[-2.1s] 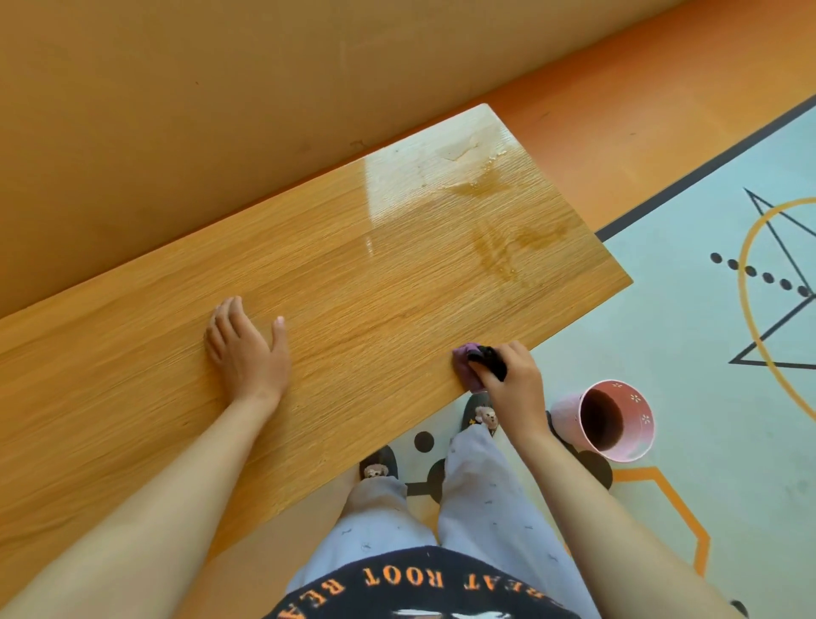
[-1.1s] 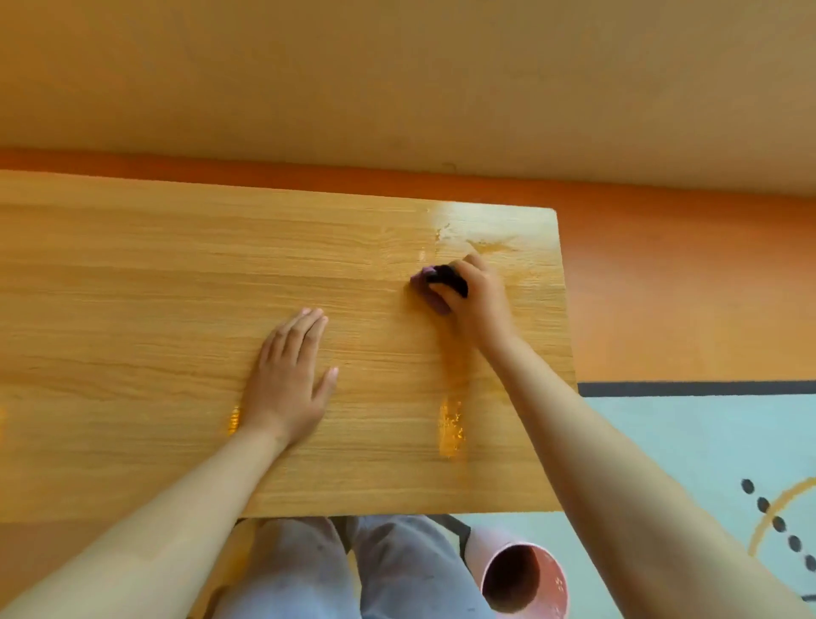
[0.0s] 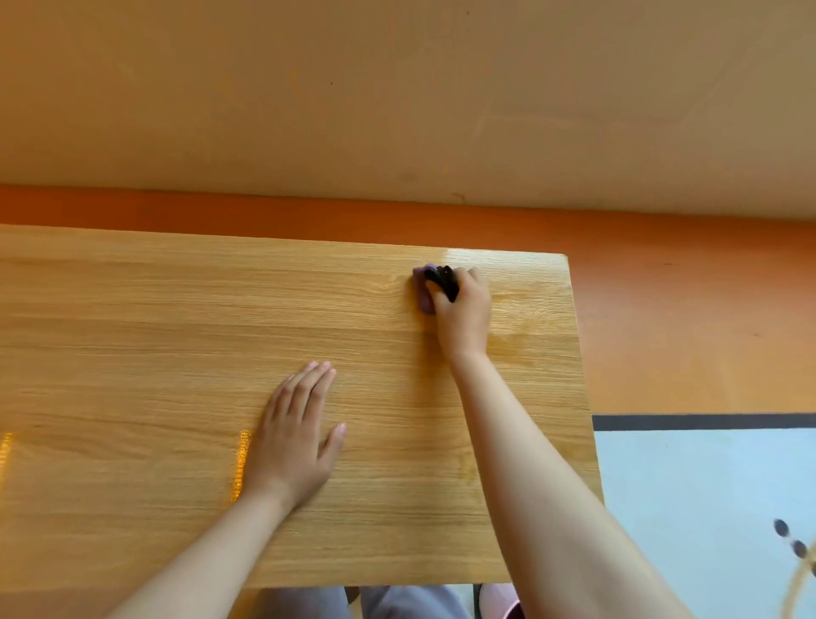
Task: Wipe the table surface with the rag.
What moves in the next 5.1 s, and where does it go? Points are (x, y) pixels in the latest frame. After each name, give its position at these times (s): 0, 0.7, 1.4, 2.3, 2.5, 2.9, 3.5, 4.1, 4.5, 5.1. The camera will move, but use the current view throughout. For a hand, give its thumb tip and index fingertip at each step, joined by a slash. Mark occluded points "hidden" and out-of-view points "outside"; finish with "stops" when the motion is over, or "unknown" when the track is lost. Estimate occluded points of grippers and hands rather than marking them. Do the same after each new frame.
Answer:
purple and black rag: (433, 285) (431, 340) (437, 394) (579, 460) (525, 470) (514, 505) (380, 544) (602, 576) (601, 538) (565, 259)
left hand: (343, 422)/(330, 371) (342, 423)/(330, 372) (343, 423)/(329, 371) (344, 425)/(330, 370) (344, 424)/(330, 370) (343, 422)/(330, 371) (344, 423)/(330, 371) (351, 420)/(336, 373) (425, 418)/(411, 377) (430, 420)/(410, 377)
right hand: (431, 283)/(439, 289) (432, 345)/(436, 344) (436, 401)/(443, 406) (579, 455)/(585, 462) (525, 472)/(531, 472) (513, 505)/(521, 505) (379, 546)/(388, 551) (606, 577)/(606, 582) (604, 539)/(602, 525) (567, 258)/(570, 256)

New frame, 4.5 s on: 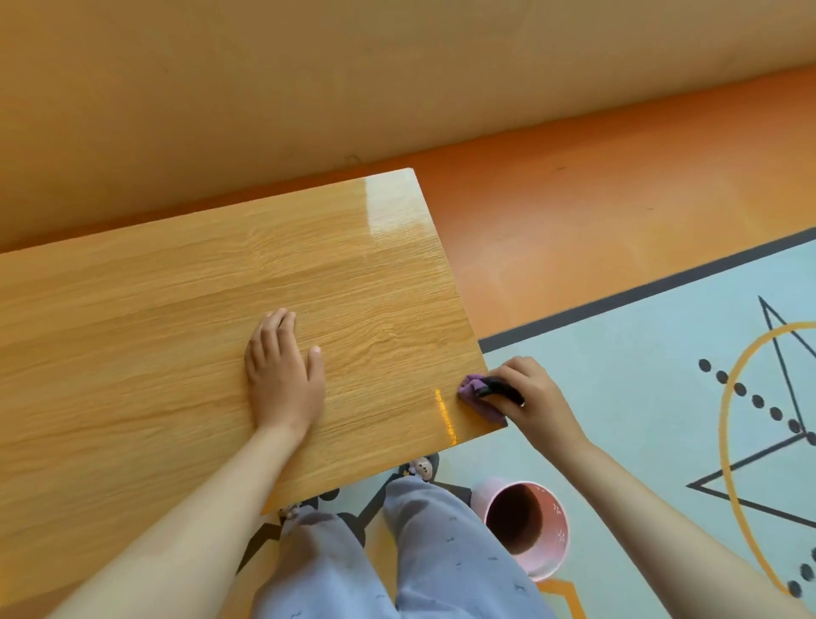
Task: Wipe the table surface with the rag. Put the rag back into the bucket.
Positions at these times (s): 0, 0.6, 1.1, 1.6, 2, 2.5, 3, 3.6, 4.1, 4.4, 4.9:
purple and black rag: (486, 394) (408, 171) (433, 236) (491, 411) (263, 430) (344, 368) (156, 489) (170, 422) (164, 450) (144, 437) (76, 460)
left hand: (312, 348)/(288, 317) (315, 348)/(290, 317) (316, 348)/(289, 319) (277, 372)/(268, 331) (89, 503)/(63, 466) (86, 512)/(67, 471) (84, 515)/(64, 473) (25, 439)/(57, 385) (64, 460)/(59, 479) (26, 437)/outside outside
right hand: (485, 394)/(487, 385) (407, 168)/(412, 167) (432, 236)/(439, 235) (489, 411)/(495, 415) (260, 438)/(269, 435) (333, 370)/(346, 367) (141, 493)/(154, 472) (130, 433)/(144, 396) (117, 449)/(145, 421) (160, 412)/(153, 391) (91, 402)/(81, 350)

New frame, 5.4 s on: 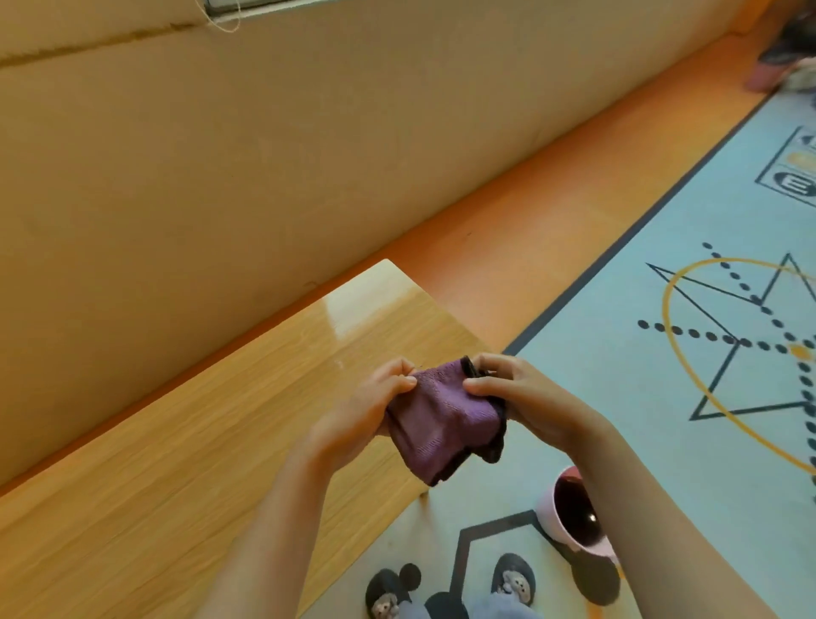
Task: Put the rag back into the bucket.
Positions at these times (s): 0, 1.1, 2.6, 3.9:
purple and black rag: (444, 420) (630, 495) (560, 488) (560, 488)
left hand: (413, 381)/(419, 389) (595, 497)/(605, 485) (552, 494)/(544, 489) outside/(270, 602)
right hand: (460, 387)/(454, 389) (639, 497)/(631, 497) (592, 514)/(591, 511) (403, 549)/(387, 524)

